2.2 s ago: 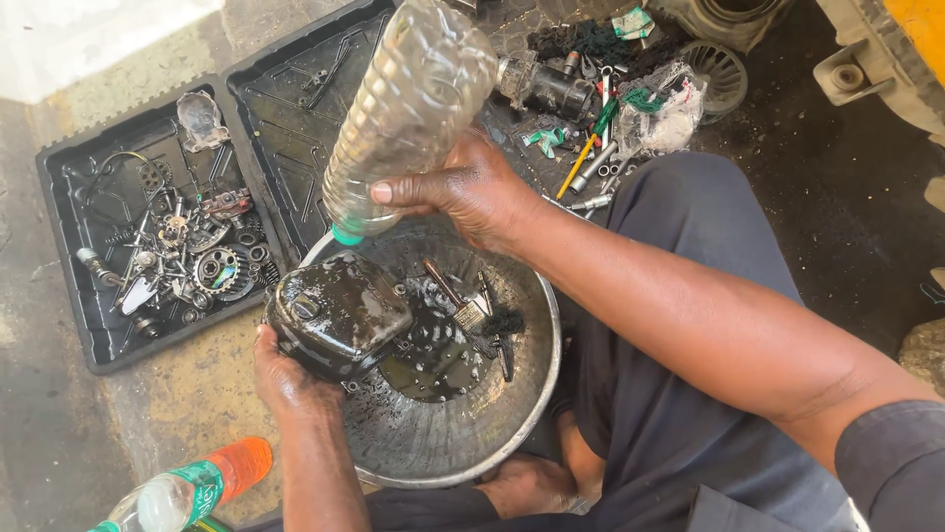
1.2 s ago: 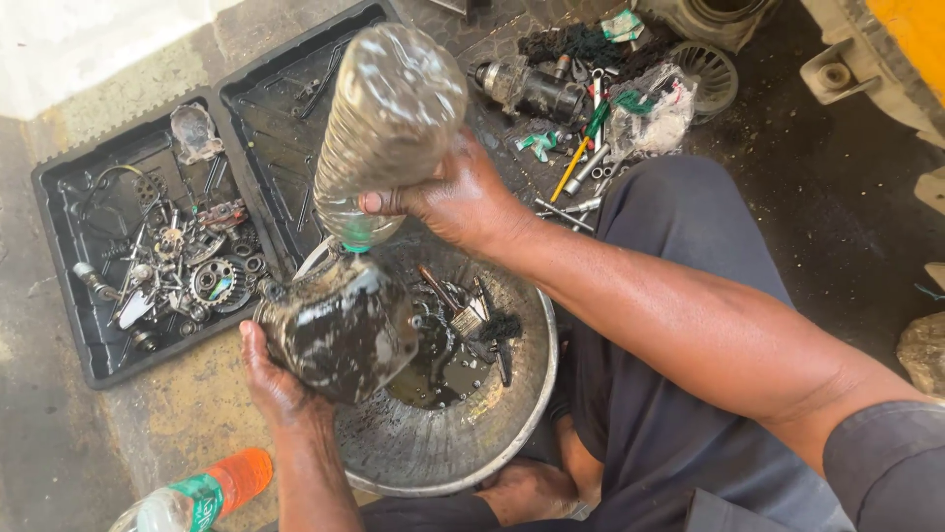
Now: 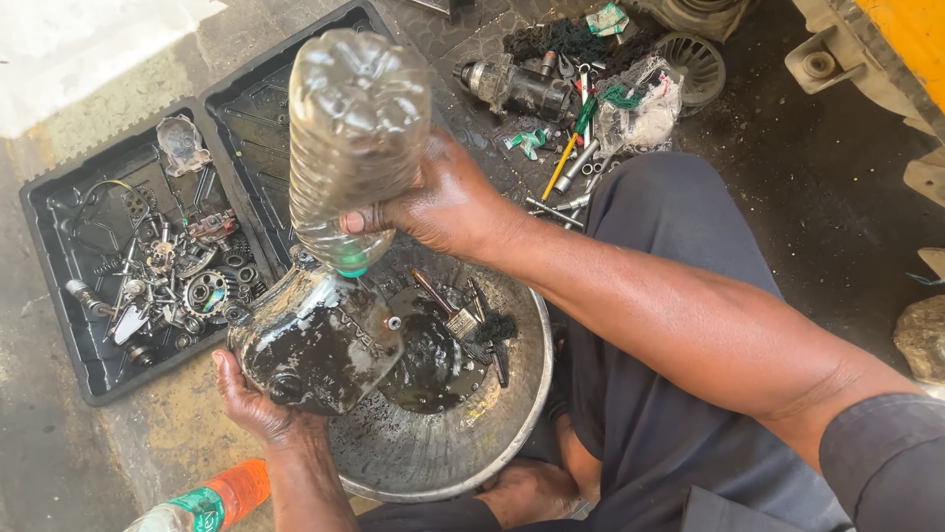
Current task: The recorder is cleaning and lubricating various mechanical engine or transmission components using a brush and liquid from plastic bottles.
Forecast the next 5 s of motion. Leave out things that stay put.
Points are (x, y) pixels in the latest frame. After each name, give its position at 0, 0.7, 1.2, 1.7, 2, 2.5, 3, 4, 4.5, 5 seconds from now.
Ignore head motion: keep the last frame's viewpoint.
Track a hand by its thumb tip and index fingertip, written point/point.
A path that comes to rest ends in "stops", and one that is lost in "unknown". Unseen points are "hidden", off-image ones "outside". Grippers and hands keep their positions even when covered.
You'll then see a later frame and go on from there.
clear ribbed plastic bottle: (356, 148) (316, 261) (341, 153) (351, 219) (342, 234) (374, 190) (353, 234) (371, 174) (416, 110) (427, 83)
black metal engine cover: (317, 340) (308, 342) (343, 314) (366, 302) (374, 304) (365, 299) (386, 306) (361, 300) (334, 268) (302, 162)
teal bottle cap: (351, 266) (318, 275) (293, 282) (318, 298) (327, 287) (341, 270) (343, 274) (348, 280) (455, 161) (465, 141)
left hand: (213, 357)/(254, 309) (243, 358)/(267, 330) (359, 332)/(349, 325) (389, 380)/(377, 350) (391, 376)/(385, 356) (401, 384)/(384, 353) (387, 369)/(385, 347) (364, 375)/(366, 351) (313, 331)/(317, 315) (305, 195)/(309, 193)
right hand: (345, 228)/(347, 135) (333, 294)/(325, 249) (325, 228)/(321, 191) (339, 274)/(335, 222) (338, 263)/(332, 218) (363, 244)/(363, 187) (341, 270)/(340, 205) (358, 210)/(366, 182) (431, 80)/(417, 104) (441, 51)/(421, 80)

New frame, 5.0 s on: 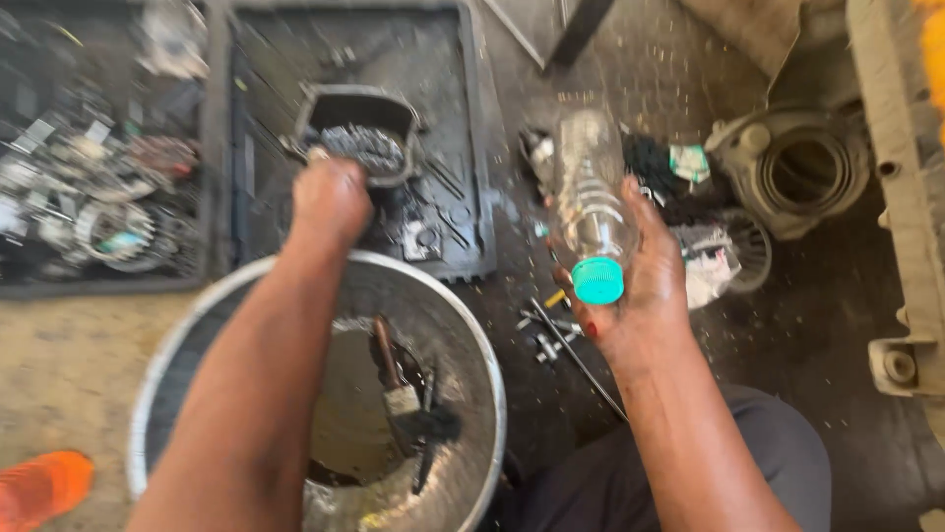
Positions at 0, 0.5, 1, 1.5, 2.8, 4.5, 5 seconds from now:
clear ribbed plastic bottle: (589, 195) (452, 254) (395, 388) (430, 382) (371, 326) (417, 180) (434, 186)
black metal engine cover: (356, 137) (328, 130) (414, 178) stops
teal bottle cap: (596, 281) (501, 416) (400, 531) hidden (337, 518) (236, 334) (220, 345)
left hand: (350, 189)/(355, 188) (321, 228)/(320, 162) outside/(335, 509) outside outside/(216, 509) (245, 350)/(254, 302) unknown
right hand: (633, 180)/(580, 183) (467, 267)/(436, 268) (378, 434)/(380, 440) outside outside/(317, 487) (417, 393)/(410, 284) (629, 462)/(628, 458)

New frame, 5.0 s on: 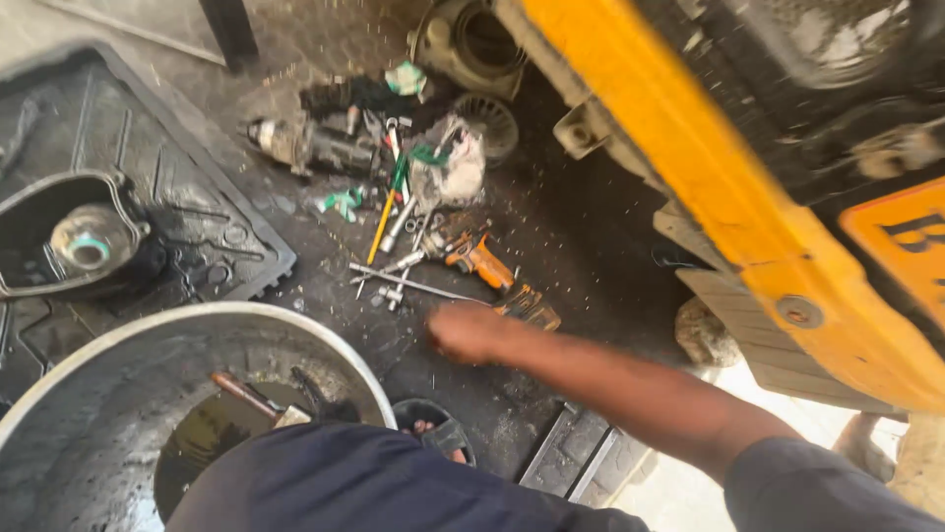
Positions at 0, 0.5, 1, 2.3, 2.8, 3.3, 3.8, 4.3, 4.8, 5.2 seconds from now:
right hand: (444, 348)/(446, 346) (444, 371)/(433, 356) (469, 280)/(446, 270) outside/(77, 515) outside/(62, 515) outside outside outside/(35, 528) outside/(105, 519) (212, 338)/(199, 299)

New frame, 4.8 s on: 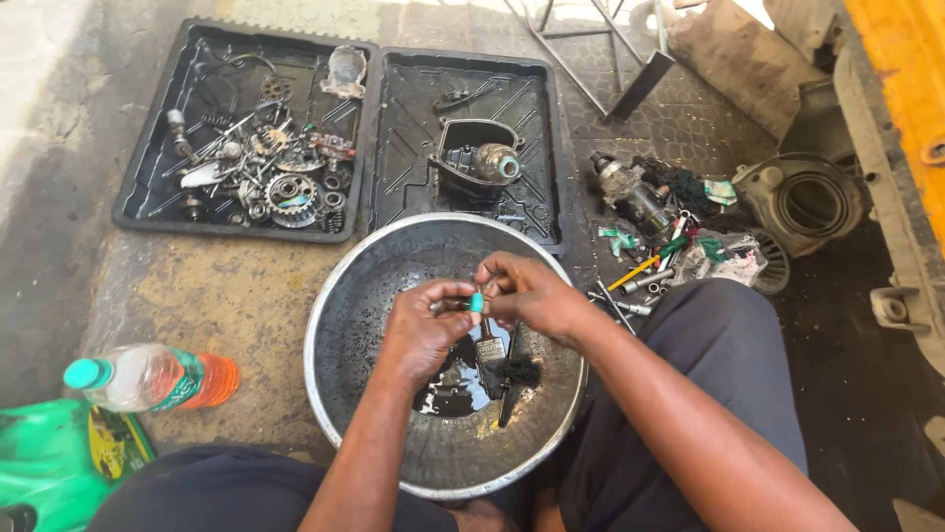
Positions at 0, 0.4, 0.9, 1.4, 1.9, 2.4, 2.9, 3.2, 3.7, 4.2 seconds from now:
teal bottle cap: (477, 301) (461, 314) (489, 295) (516, 277) (527, 285) (518, 286) (579, 286) hidden hidden hidden
green plastic oil jug: (65, 463) (65, 463) (65, 463) (65, 463) outside outside (376, 320) (504, 328) (523, 301) (534, 307)
black jug cap: (13, 519) (13, 519) (13, 519) hidden hidden hidden hidden hidden (458, 278) (456, 279)
left hand: (474, 320)/(472, 293) (465, 328)/(460, 281) (475, 320)/(440, 270) outside outside outside (388, 328)/(403, 249) (531, 321)/(543, 270) (482, 301)/(451, 265) (507, 295)/(434, 293)
right hand: (487, 309)/(481, 286) (562, 243)/(574, 218) (469, 339)/(450, 315) (506, 282)/(499, 274) (515, 295)/(507, 286) (504, 297)/(498, 292) (560, 241)/(568, 269) (533, 333)/(539, 260) (580, 292)/(581, 251) (580, 292)/(578, 257)

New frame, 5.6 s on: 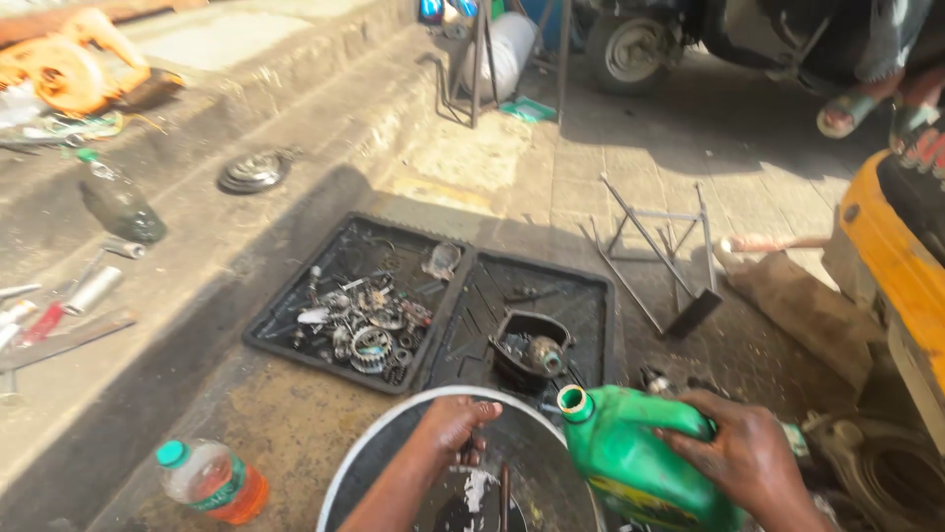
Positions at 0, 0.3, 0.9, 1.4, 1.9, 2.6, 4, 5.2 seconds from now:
clear ribbed plastic bottle: (537, 353) (537, 353) (551, 344) (563, 335) (494, 452) outside outside outside
green plastic oil jug: (650, 461) (663, 451) (690, 430) (715, 411) (666, 474) outside outside outside

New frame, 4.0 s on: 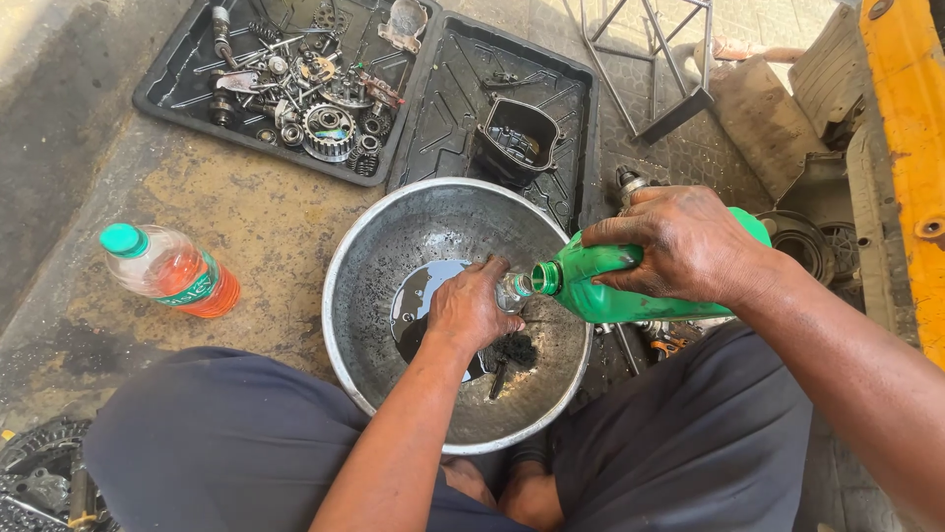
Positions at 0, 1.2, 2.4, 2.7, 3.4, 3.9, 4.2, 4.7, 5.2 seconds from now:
clear ribbed plastic bottle: (506, 296) (511, 294) (513, 291) (513, 289) (517, 289) (520, 288) (521, 289) (523, 292) (530, 291)
green plastic oil jug: (650, 272) (660, 265) (682, 254) (688, 250) (697, 244) (692, 241) (689, 240) (678, 231) (678, 204)
left hand: (520, 333)/(504, 264) (525, 334)/(507, 267) (523, 328)/(510, 264) (522, 328)/(510, 265) (526, 327)/(512, 267) (529, 328)/(515, 265) (530, 327)/(518, 267) (530, 330)/(519, 274) (537, 327)/(527, 269)
right hand: (603, 285)/(584, 235) (600, 282)/(577, 234) (610, 276)/(589, 223) (613, 275)/(590, 220) (616, 273)/(591, 219) (608, 274)/(579, 218) (603, 275)/(575, 224) (578, 281)/(551, 233) (553, 284)/(531, 247)

